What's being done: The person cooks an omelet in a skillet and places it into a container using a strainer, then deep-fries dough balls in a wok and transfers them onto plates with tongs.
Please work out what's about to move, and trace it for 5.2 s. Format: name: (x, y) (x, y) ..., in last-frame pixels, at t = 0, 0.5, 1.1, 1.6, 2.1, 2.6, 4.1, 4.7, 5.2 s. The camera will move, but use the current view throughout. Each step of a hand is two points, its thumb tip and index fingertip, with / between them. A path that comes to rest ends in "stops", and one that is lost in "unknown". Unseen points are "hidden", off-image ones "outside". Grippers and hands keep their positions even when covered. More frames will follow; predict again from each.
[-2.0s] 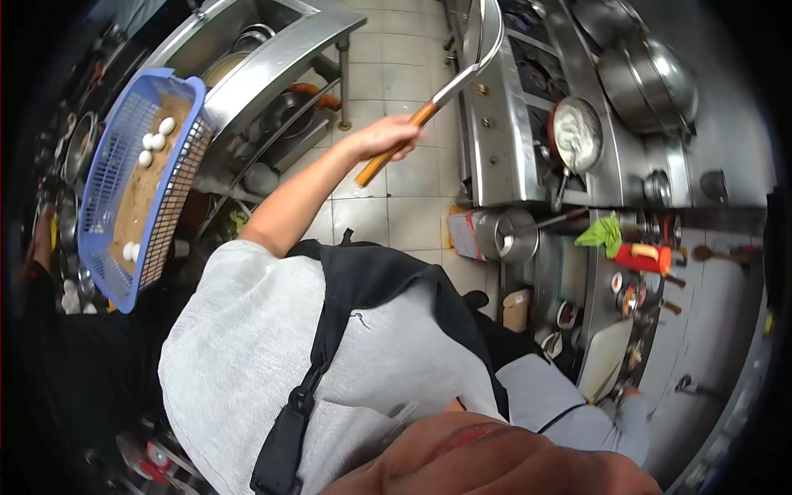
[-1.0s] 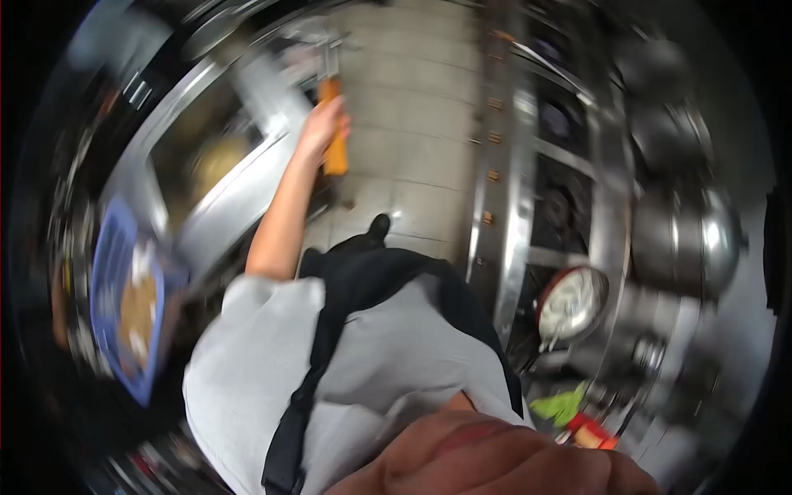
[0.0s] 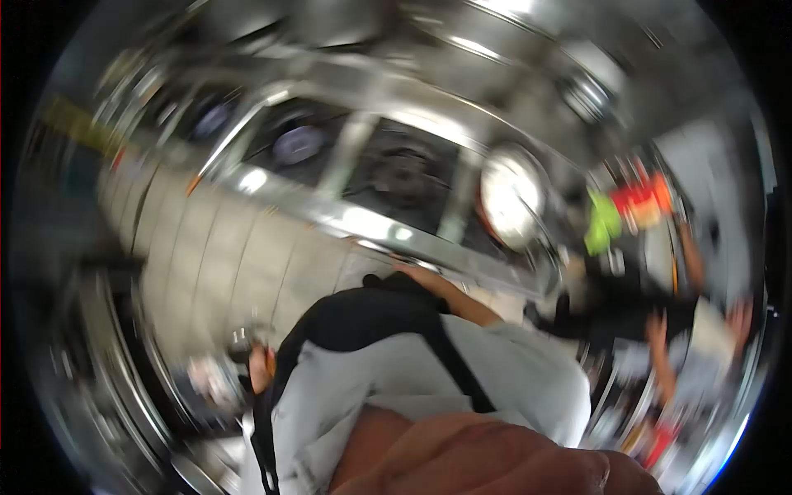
mesh skimmer with light wooden handle: (254, 346) (220, 338) (161, 297) (117, 253) (92, 105) (137, 55) stops
left hand: (260, 337)/(266, 343) (228, 349)/(232, 351) (167, 318)/(168, 318) (124, 288)/(126, 295) (81, 141)/(81, 137) (110, 63)/(110, 61) unknown
right hand: (398, 266)/(391, 271) (279, 249)/(289, 264) (208, 224)/(220, 235) (242, 257)/(251, 261) (197, 247)/(198, 253) (144, 247)/(146, 253) (125, 49)/(128, 50) (125, 60)/(128, 60) (123, 62)/(127, 62)

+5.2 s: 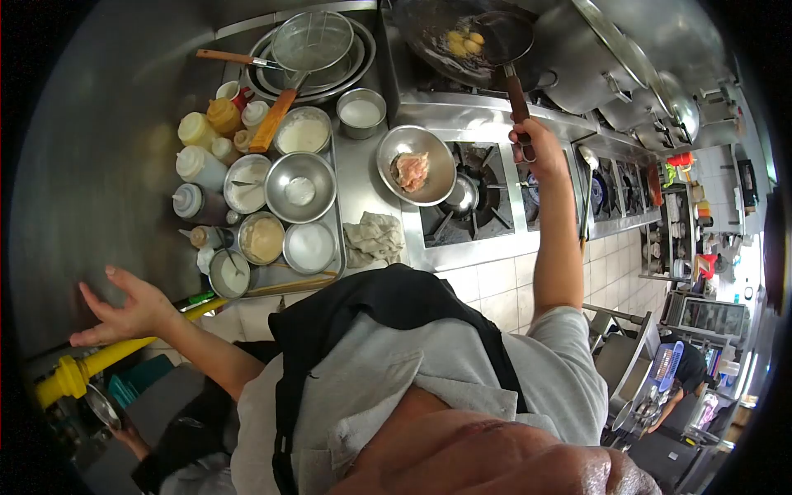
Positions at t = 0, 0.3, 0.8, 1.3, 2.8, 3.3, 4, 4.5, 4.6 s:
mesh skimmer with light wooden handle: (299, 77) (299, 77) (299, 77) (301, 83) (281, 47) (289, 53) stops
mesh skimmer with dark wooden handle: (509, 69) (492, 84) (471, 79) (473, 81) (467, 75) (475, 73) (503, 83) (513, 82) (520, 80)
fried dough ball: hidden hidden hidden hidden hidden hidden (493, 33) (539, 58) (550, 60)
fried dough ball: hidden hidden hidden hidden hidden hidden (478, 30) (522, 53) (535, 53)
fried dough ball: hidden hidden hidden hidden hidden hidden (469, 36) (508, 54) (520, 52)
fried dough ball: hidden hidden hidden hidden hidden hidden (471, 50) (520, 68) (530, 68)
left hand: (109, 260)/(83, 276) (109, 261)/(84, 278) (243, 164)/(217, 145) (276, 142)/(256, 132) (235, 24)/(230, 23) (247, 73)/(244, 60) (296, 128)/(295, 91) (344, 270)/(335, 235) (350, 281)/(340, 248)
right hand: (520, 124)/(513, 122) (532, 132)/(511, 127) (516, 130)/(489, 124) (513, 127)/(488, 122) (503, 119)/(479, 113) (512, 122)/(488, 114) (531, 140)/(512, 128) (535, 134)/(521, 130) (547, 135)/(532, 130)

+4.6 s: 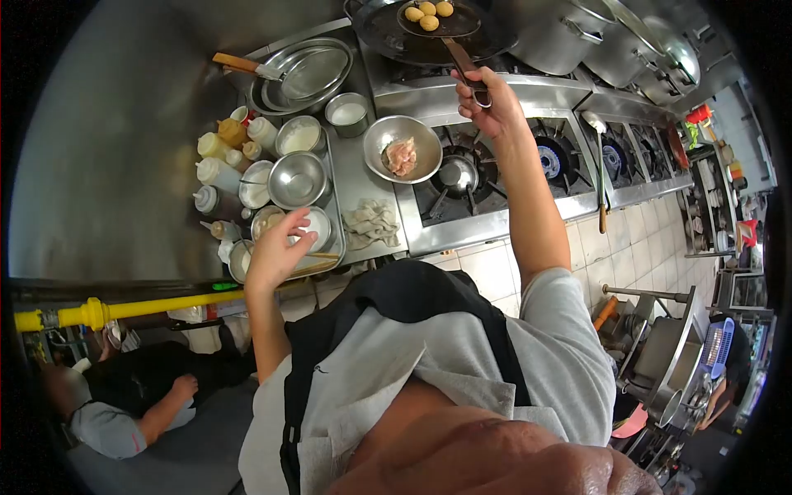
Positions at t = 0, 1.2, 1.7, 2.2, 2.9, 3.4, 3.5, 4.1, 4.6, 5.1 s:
mesh skimmer with dark wooden handle: (448, 41) (448, 17) hidden hidden (635, 286) (645, 335) (657, 329) (694, 289) (712, 283) (722, 256)
fried dough ball: (444, 9) hidden hidden hidden (663, 247) (673, 324) (681, 322) (708, 280) (722, 274) (729, 253)
fried dough ball: (427, 9) hidden hidden hidden (655, 242) (671, 316) (677, 315) (706, 272) (720, 268) (728, 247)
fried dough ball: (413, 14) hidden hidden hidden (643, 241) (667, 307) (675, 308) (701, 269) (717, 267) (726, 245)
fried dough ball: (429, 22) hidden hidden hidden (645, 255) (663, 318) (670, 319) (702, 277) (718, 274) (726, 251)
left hand: (313, 236)/(307, 211) (346, 231)/(349, 207) (353, 235)/(359, 213) (374, 248)/(380, 225) (580, 298)/(583, 303) (632, 346)/(623, 353) (636, 334)/(627, 343) (638, 270)/(632, 269) (674, 262)/(669, 258) (700, 248)/(695, 248)
right hand: (469, 74)/(458, 76) (470, 34)/(464, 42) (470, 15)/(458, 18) (477, 22)/(465, 28) (605, 356)/(599, 337) (625, 356)/(622, 354) (636, 348)/(633, 346) (683, 305)/(680, 303) (705, 299)/(702, 296) (715, 264)/(713, 263)

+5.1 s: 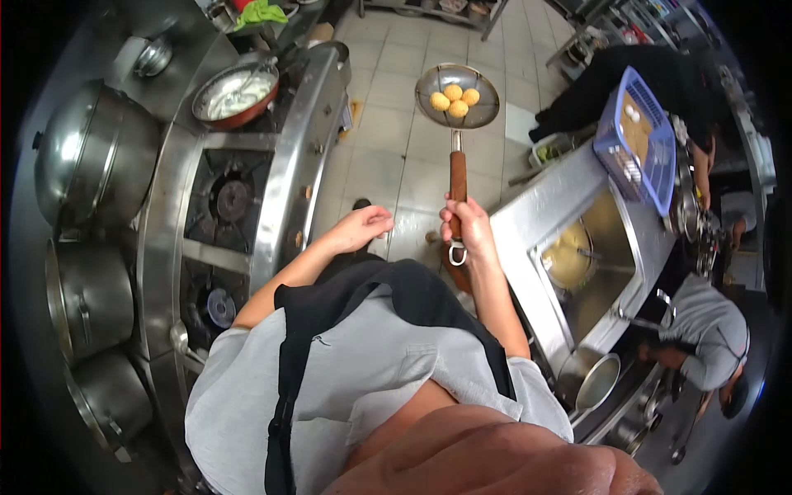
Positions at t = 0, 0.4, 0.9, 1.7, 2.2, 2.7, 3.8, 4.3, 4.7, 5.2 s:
mesh skimmer with dark wooden handle: (457, 141) (412, 26) (384, 4) outside outside outside outside outside outside outside
fried dough ball: (470, 97) outside outside outside outside outside outside outside outside outside
fried dough ball: (453, 93) outside outside outside outside outside outside outside outside outside
fried dough ball: (439, 101) outside outside outside outside outside outside outside outside outside
fried dough ball: (458, 109) (421, 4) outside outside outside outside outside outside outside outside
left hand: (389, 221)/(389, 216) (417, 56)/(415, 64) (387, 20)/(379, 25) (370, 4)/(368, 10) outside outside outside outside outside outside
right hand: (451, 202)/(447, 198) (405, 68)/(397, 80) (516, 90)/(517, 94) outside outside outside outside outside outside outside

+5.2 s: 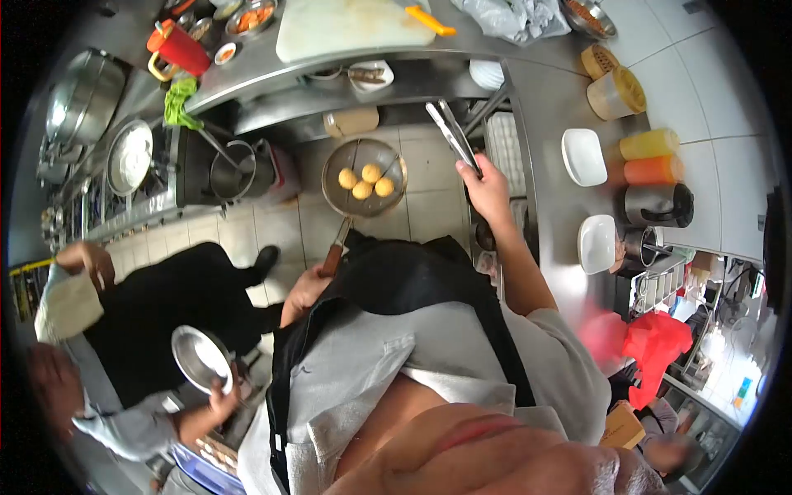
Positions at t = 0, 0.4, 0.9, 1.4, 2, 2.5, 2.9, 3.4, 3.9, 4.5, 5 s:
mesh skimmer with dark wooden handle: (344, 230) (382, 244) (378, 265) (397, 288) (430, 304) (431, 310) (429, 307) (431, 304) (436, 302) (439, 281) (431, 257)
metal tongs: (454, 137) (489, 189) (482, 230) (471, 257) (542, 261) (604, 275) (517, 305) (499, 295) (597, 283) (522, 268) (525, 243)
fried dough ball: (384, 187) (428, 200) (431, 229) (455, 260) (485, 274) (483, 279) (482, 277) (486, 268) (485, 263) (489, 244) (497, 208)
fried dough ball: (371, 173) (417, 186) (421, 215) (448, 240) (530, 229) (598, 252) stops
fried dough ball: (348, 178) (391, 190) (395, 216) (422, 244) (458, 261) (458, 266) (456, 264) (456, 257) (458, 255) (455, 233) (449, 206)
fried dough ball: (361, 189) (402, 199) (407, 221) (431, 248) (461, 263) (459, 270) (459, 267) (467, 264) (587, 252) stops
left hand: (339, 282)/(342, 273) (372, 301)/(373, 290) (366, 315)/(364, 308) (374, 337)/(372, 328) (404, 352)/(401, 345) (403, 357)/(404, 348) (405, 352)/(404, 345) (408, 350)/(407, 344) (417, 349)/(413, 341) (426, 331)/(420, 326) (413, 308)/(408, 303)
right hand: (461, 167)/(469, 166) (498, 215)/(507, 198) (494, 253)/(503, 238) (482, 278)/(495, 258) (547, 291)/(554, 277) (600, 293)/(608, 287) (532, 321)/(541, 304) (513, 312)/(519, 298) (596, 303)/(605, 294) (538, 286)/(545, 275) (539, 266)/(546, 252)

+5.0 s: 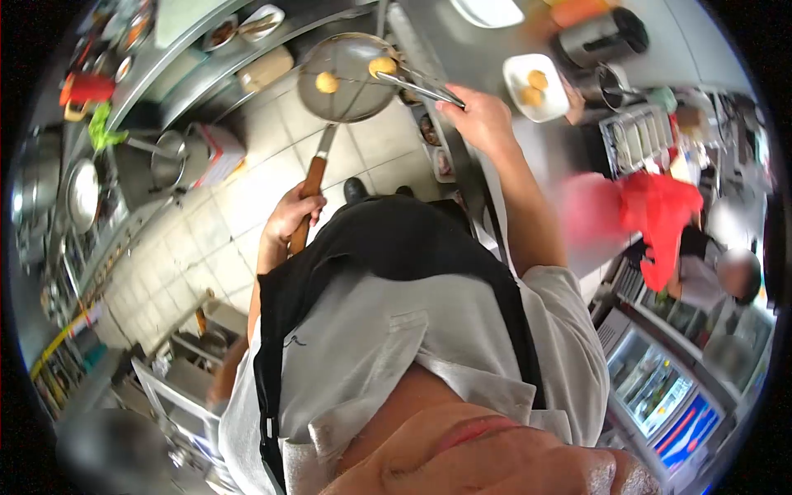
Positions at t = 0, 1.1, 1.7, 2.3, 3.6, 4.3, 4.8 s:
mesh skimmer with dark wooden handle: (327, 140) (292, 155) (295, 156) (308, 151) (202, 284) (155, 421) (146, 410)
metal tongs: (421, 87) (327, 101) (401, 83) (544, 119) (257, 193) (137, 262) (98, 305)
fried dough ball: (382, 67) (520, 80) (520, 80) (520, 80) hidden hidden hidden
fried dough ball: (327, 83) (286, 102) (362, 57) (531, 77) hidden hidden hidden
left hand: (324, 200)/(321, 197) (293, 214)/(290, 213) (293, 214)/(293, 211) (303, 209)/(301, 206) (230, 306)/(234, 305) (157, 412)/(168, 416) (153, 409)/(160, 409)
right hand: (447, 105)/(456, 92) (346, 110)/(353, 95) (422, 109)/(435, 93) (545, 140)/(559, 133) (267, 199)/(269, 180) (136, 257)/(134, 249) (96, 299)/(93, 294)

